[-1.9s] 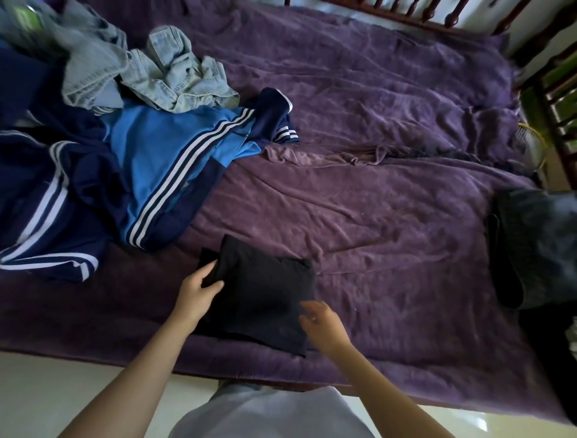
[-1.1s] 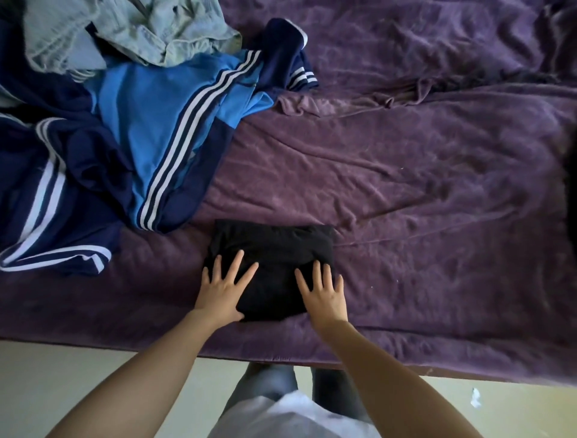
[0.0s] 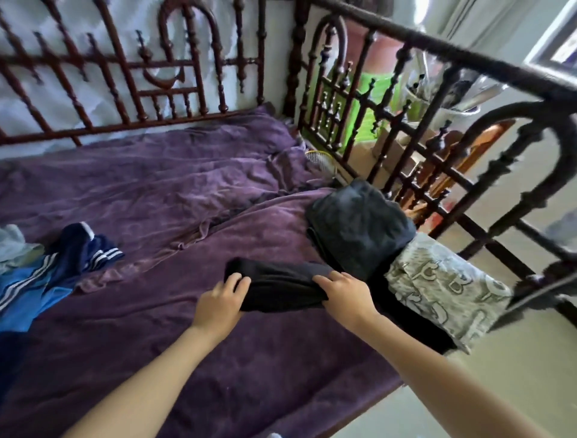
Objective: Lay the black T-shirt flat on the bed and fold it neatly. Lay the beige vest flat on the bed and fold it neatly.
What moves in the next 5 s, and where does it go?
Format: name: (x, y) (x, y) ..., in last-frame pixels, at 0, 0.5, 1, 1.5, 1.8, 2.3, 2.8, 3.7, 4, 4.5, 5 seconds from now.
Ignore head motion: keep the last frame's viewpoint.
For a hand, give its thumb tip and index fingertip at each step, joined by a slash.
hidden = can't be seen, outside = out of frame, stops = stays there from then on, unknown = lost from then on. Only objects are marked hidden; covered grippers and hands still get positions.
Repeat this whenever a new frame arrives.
black T-shirt: (281, 284) (480, 254) (491, 271) hidden hidden hidden hidden hidden hidden hidden hidden
left hand: (225, 340)/(237, 300) (418, 266)/(437, 236) (326, 238)/(329, 205) (2, 399)/outside outside unknown
right hand: (322, 291)/(310, 270) (470, 309)/(484, 276) (371, 243)/(379, 237) (121, 304)/(113, 276) outside outside outside outside outside unknown

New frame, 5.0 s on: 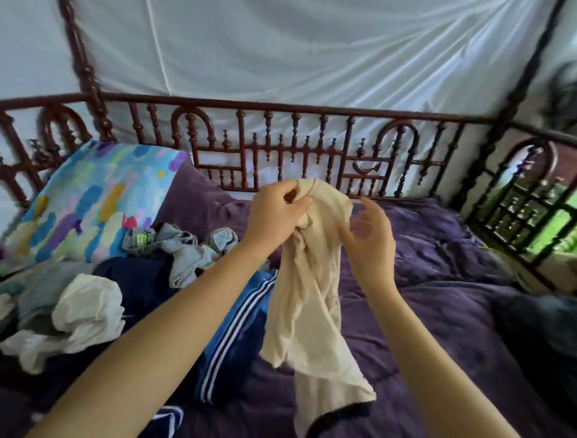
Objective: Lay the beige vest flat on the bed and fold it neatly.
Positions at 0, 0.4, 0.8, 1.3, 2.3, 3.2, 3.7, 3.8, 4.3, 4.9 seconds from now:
beige vest with dark trim: (311, 298) (334, 269) (234, 267) (204, 291) (266, 272) (269, 271) (273, 303) (279, 344) (275, 418) (276, 408)
left hand: (309, 196)/(291, 206) (314, 179)/(303, 197) (256, 188)/(255, 190) (159, 177)/(164, 168) (224, 258)/(211, 247) (172, 197)/(166, 200) (196, 273)/(199, 270) (192, 335)/(194, 334) outside (234, 336)/(234, 333)
right hand: (339, 223)/(357, 200) (307, 295)/(332, 275) (280, 256)/(298, 232) (243, 276)/(249, 276) (311, 194)/(318, 191) (400, 218)/(399, 215) (400, 307)/(403, 302) (407, 364)/(403, 360) outside (317, 348)/(320, 350)

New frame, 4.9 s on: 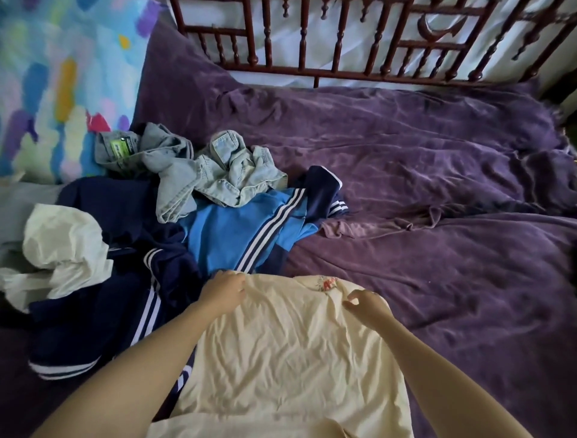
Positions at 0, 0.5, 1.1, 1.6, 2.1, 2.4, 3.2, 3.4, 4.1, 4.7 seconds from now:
beige vest with dark trim: (293, 361) (294, 348) (301, 374) (301, 371) (313, 390) (336, 413) (500, 379) (493, 390) (459, 329) (389, 287)
left hand: (243, 283)/(243, 277) (243, 301)/(243, 302) (260, 324)/(251, 329) (238, 310)/(242, 310) (243, 280)/(243, 294) (267, 317)/(260, 334) (353, 274)/(342, 287) (350, 305)/(357, 314) (328, 206)/(338, 190) (307, 215)/(286, 215)
right hand: (344, 299)/(347, 297) (332, 299)/(331, 287) (330, 338)/(339, 315) (380, 316)/(384, 324) (475, 291)/(496, 302) (569, 330)/outside outside outside outside (456, 239)/(472, 224)

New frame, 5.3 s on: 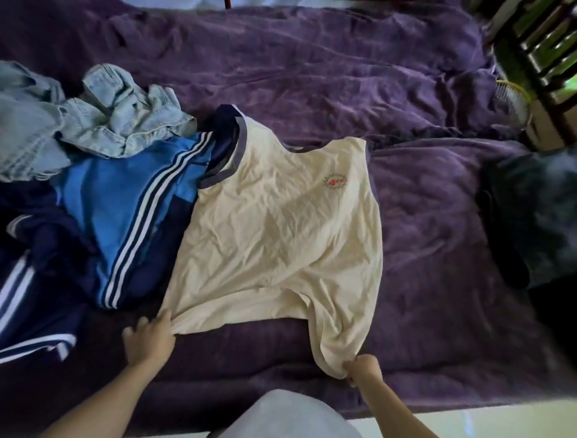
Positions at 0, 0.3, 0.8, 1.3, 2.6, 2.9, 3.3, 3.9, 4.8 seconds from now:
beige vest with dark trim: (284, 244) (284, 261) (283, 302) (285, 302) (288, 216) (285, 250) (284, 265) (284, 265) (282, 308)
left hand: (170, 330)/(170, 315) (122, 353)/(131, 343) (122, 401)/(143, 383) (194, 307)/(189, 313) (218, 147)/(220, 140) (190, 228)/(202, 224) (226, 203)/(233, 185) (217, 192)/(214, 195) (184, 244)/(176, 242)
right hand: (345, 369)/(346, 373) (425, 338)/(423, 337) (439, 419)/(437, 425) (390, 311)/(398, 293) (370, 172)/(369, 171) (363, 247)/(362, 246) (339, 218)/(338, 204) (361, 216)/(363, 213) (385, 276)/(381, 259)

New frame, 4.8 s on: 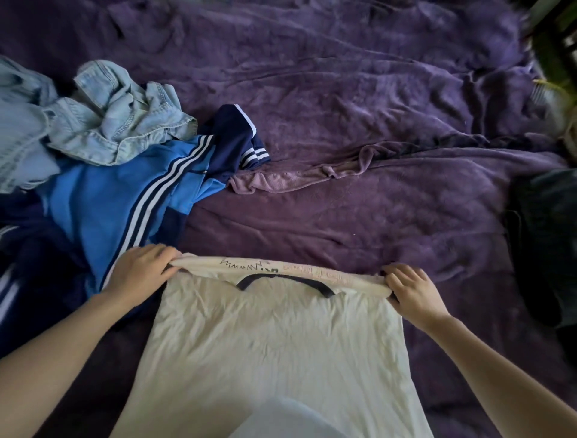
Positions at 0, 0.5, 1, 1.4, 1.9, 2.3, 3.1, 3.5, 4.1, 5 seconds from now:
beige vest with dark trim: (278, 343) (275, 370) (275, 363) (276, 365) (263, 427) (264, 418) (276, 422) (227, 429) (229, 416) (255, 392)
left hand: (173, 266)/(164, 266) (166, 330)/(176, 315) (187, 282)/(179, 290) (161, 281)/(140, 292) (102, 404)/(94, 404) outside outside/(197, 421) (155, 403)/(179, 411) outside/(154, 410) (212, 380)/(223, 355)
right hand: (394, 308)/(391, 289) (391, 360)/(389, 347) (381, 304)/(377, 295) (393, 298)/(397, 294) (421, 428)/(423, 414) (409, 437)/(418, 429) (394, 384)/(391, 361) outside/(184, 414) outside/(242, 436) outside/(305, 417)

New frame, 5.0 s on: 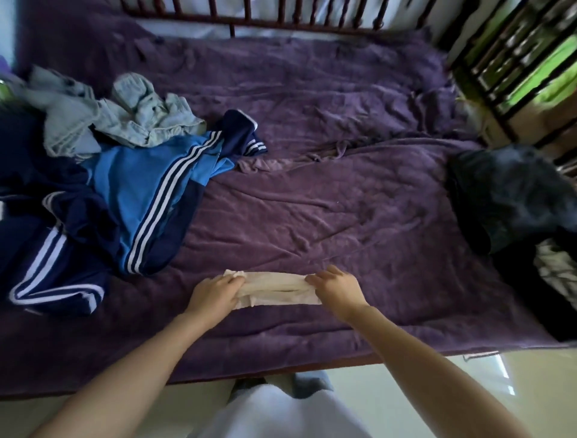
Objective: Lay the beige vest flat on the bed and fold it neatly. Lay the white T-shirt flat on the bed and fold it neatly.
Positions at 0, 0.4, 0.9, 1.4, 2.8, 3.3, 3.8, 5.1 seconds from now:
beige vest with dark trim: (275, 288) (424, 217) outside outside hidden hidden hidden hidden
white T-shirt: outside outside outside outside outside outside outside (8, 156)
left hand: (239, 289)/(245, 274) (360, 220)/(374, 203) outside (516, 196)/(530, 169) outside outside outside outside
right hand: (330, 321)/(314, 301) (471, 255)/(466, 232) outside outside (44, 205)/(36, 169) (16, 234)/(15, 207) outside outside

